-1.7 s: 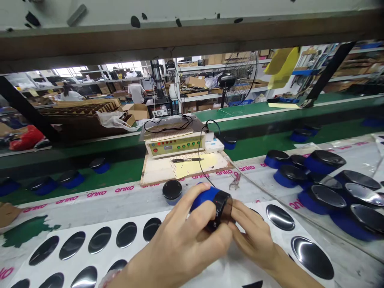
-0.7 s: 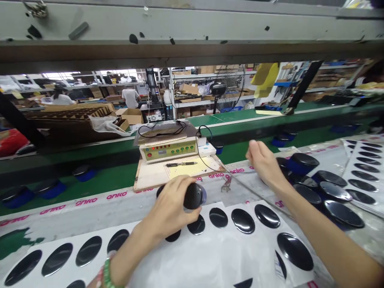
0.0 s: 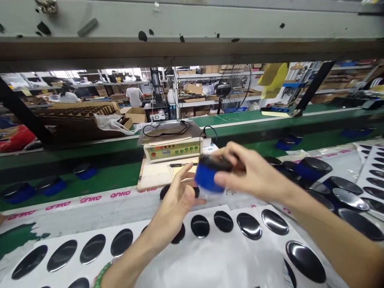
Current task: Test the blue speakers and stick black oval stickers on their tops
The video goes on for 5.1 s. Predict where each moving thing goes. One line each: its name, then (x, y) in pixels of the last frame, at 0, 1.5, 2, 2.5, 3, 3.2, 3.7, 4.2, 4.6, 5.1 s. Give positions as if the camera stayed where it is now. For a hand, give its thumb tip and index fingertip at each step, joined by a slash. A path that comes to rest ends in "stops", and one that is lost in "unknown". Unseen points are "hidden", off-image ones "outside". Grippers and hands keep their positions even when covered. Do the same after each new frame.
blue speaker with black top: (212, 174) (184, 185) (179, 187) (180, 190) (180, 199) (150, 169) hidden hidden hidden hidden
blue speaker with black top: (284, 181) (284, 181) (284, 181) (284, 181) (284, 181) (284, 181) (284, 181) (255, 166) (210, 195) (197, 188)
black test cable with plug: (202, 150) (188, 153) (185, 156) (185, 158) (195, 172) (209, 170) (245, 181) (237, 159) (223, 168) (211, 169)
left hand: (192, 187)/(197, 168) (183, 199)/(191, 203) (182, 203)/(176, 216) (184, 205)/(180, 193) (178, 215)/(177, 165) (172, 188)/(165, 155) (254, 178)/(248, 159) (273, 158)/(265, 157) (196, 169)/(208, 167) (215, 195)/(200, 168)
right hand: (214, 168)/(231, 161) (204, 188)/(200, 195) (199, 196)/(191, 198) (198, 195)/(193, 199) (200, 206)/(199, 208) (231, 182)/(228, 183) (231, 196)/(230, 195) (253, 180)/(247, 184) (238, 199)/(231, 204) (234, 198)/(233, 207)

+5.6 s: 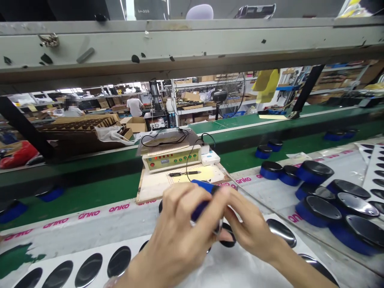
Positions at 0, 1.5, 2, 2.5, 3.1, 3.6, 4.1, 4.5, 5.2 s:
blue speaker with black top: (205, 202) (212, 214) (205, 216) (205, 216) (205, 216) (205, 216) (205, 216) (205, 216) (210, 194)
blue speaker with black top: (271, 170) (268, 166) (186, 180) (186, 186) (186, 175) (184, 177) (178, 201) (182, 230) (184, 219)
black test cable with plug: (188, 174) (241, 173) (217, 183) (205, 174) (189, 150) (186, 154) (194, 173) (203, 174) (194, 160)
left hand: (223, 222)/(224, 192) (215, 226)/(221, 201) (175, 168)/(197, 172) (187, 180)/(182, 169) (185, 195)/(201, 193) (180, 191)/(196, 188) (179, 211)/(186, 184) (172, 237)/(185, 219) (215, 217)/(206, 172)
right hand: (224, 206)/(213, 205) (256, 160)/(261, 157) (219, 170)/(225, 182) (213, 187)/(223, 203) (203, 183)/(191, 182) (198, 188)/(192, 188) (195, 204)/(204, 209) (210, 188)/(219, 192) (226, 199)/(236, 188)

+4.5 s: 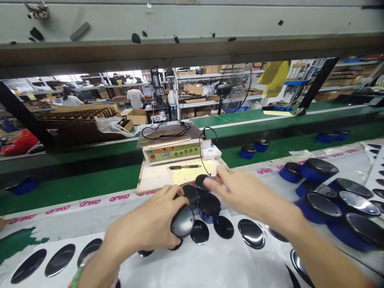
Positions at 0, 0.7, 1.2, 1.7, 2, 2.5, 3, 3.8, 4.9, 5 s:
blue speaker with black top: (209, 207) (213, 187) (231, 191) (215, 191) (213, 192) (206, 182) (238, 152) (225, 165) (198, 191) (198, 191)
blue speaker with black top: (182, 222) (184, 212) hidden hidden hidden hidden (185, 227) (222, 259) stops
black test cable with plug: (205, 168) (197, 152) (190, 154) (186, 154) (184, 155) (224, 204) (229, 186) (230, 195) (188, 155) (188, 155)
left hand: (171, 228)/(184, 211) (217, 210)/(210, 165) (229, 232)/(210, 167) (225, 222)/(210, 166) (216, 217)/(208, 167) (204, 199)/(208, 167) (197, 213)/(195, 191) (224, 219)/(209, 177) (209, 207)/(203, 160) (209, 210)/(203, 160)
right hand: (211, 182)/(220, 186) (230, 193)/(240, 182) (260, 178)/(262, 176) (229, 178)/(238, 181) (225, 177)/(230, 181) (222, 174)/(228, 175) (258, 155)/(262, 154) (249, 168)/(256, 161) (214, 195)/(229, 193) (213, 198)/(230, 195)

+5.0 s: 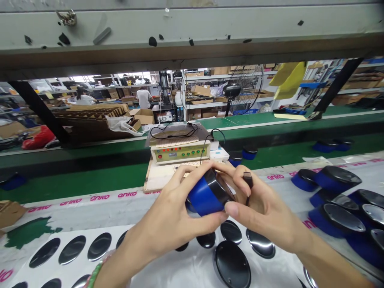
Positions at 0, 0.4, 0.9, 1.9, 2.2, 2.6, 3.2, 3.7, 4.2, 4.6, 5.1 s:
blue speaker with black top: (197, 199) (197, 199) (197, 199) (197, 199) (197, 200) (199, 207) (196, 214) (218, 253) (238, 281) (186, 249) (112, 236)
blue speaker with black top: (210, 194) (209, 195) (212, 203) (159, 170) stops
blue speaker with black top: (232, 264) (232, 264) (232, 264) (232, 264) (230, 267) (238, 203) (218, 169) stops
blue speaker with black top: (249, 153) (249, 153) (249, 153) (249, 153) (249, 153) (249, 153) (249, 153) (249, 153) (249, 153) (249, 153) (238, 154)
black test cable with plug: (201, 156) (199, 157) (199, 159) (229, 174) (244, 178) stops
left hand: (219, 213)/(215, 163) (221, 214)/(214, 161) (224, 225)/(228, 169) (166, 171)/(163, 163) (204, 212)/(199, 189) (197, 218)/(200, 201) (197, 232)/(201, 205) (218, 255)/(213, 205) (235, 273)/(239, 222) (190, 245)/(187, 205) (119, 230)/(108, 217)
right hand: (226, 202)/(244, 200) (225, 203)/(238, 197) (232, 210)/(251, 201) (247, 204)/(250, 202) (228, 279)/(211, 241) (235, 208)/(226, 194) (209, 169)/(206, 162) (226, 272)/(212, 212) (256, 262)/(244, 236) (218, 203)/(208, 184) (229, 152)/(233, 149)

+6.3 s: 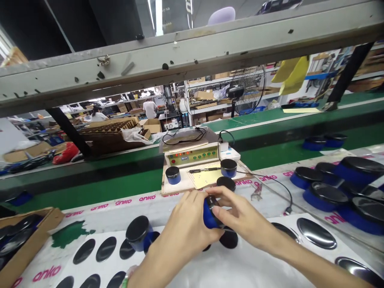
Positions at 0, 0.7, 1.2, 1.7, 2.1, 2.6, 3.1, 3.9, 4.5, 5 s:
blue speaker with black top: (212, 213) (222, 216) (196, 223) (155, 217) (155, 224) (155, 223) (184, 207) (181, 208) stops
blue speaker with black top: (226, 185) (226, 185) (226, 185) (220, 191) (233, 199) (240, 204) (234, 201) (222, 198) (224, 196) (224, 195)
blue speaker with black top: (229, 168) (229, 168) (229, 168) (229, 168) (229, 168) (229, 168) (229, 168) (229, 168) (228, 162) (238, 147)
left hand: (215, 227)/(216, 198) (225, 235)/(225, 198) (193, 233)/(202, 202) (162, 221)/(152, 202) (161, 230)/(147, 212) (159, 227)/(150, 211) (185, 214)/(180, 195) unknown
right hand: (210, 208)/(203, 195) (227, 193)/(219, 198) (211, 211)/(204, 200) (224, 196)/(216, 175) (242, 216)/(232, 181) (248, 228)/(247, 194) (239, 221)/(229, 188) (216, 198)/(214, 189) (224, 159)/(222, 154) (247, 140)/(242, 136)

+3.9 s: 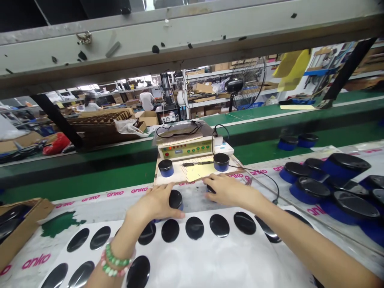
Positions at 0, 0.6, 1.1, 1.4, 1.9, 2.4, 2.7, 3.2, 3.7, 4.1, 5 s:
blue speaker with black top: (166, 168) (166, 168) (166, 168) (166, 168) (166, 168) (166, 168) (166, 168) (166, 168) (166, 167) (196, 179) (204, 181)
blue speaker with black top: (221, 162) (220, 156) (230, 141) (231, 140) (235, 138) (228, 141) (192, 171) (24, 246) (13, 257) stops
right hand: (207, 190)/(206, 182) (217, 153)/(216, 147) (240, 134)/(235, 130) (241, 133)/(235, 132) (246, 130)/(239, 129) (236, 134)/(232, 130) (199, 177)/(197, 151) (213, 197)/(203, 181) (205, 184)/(200, 178) (195, 185)/(187, 160) (205, 169)/(198, 163)

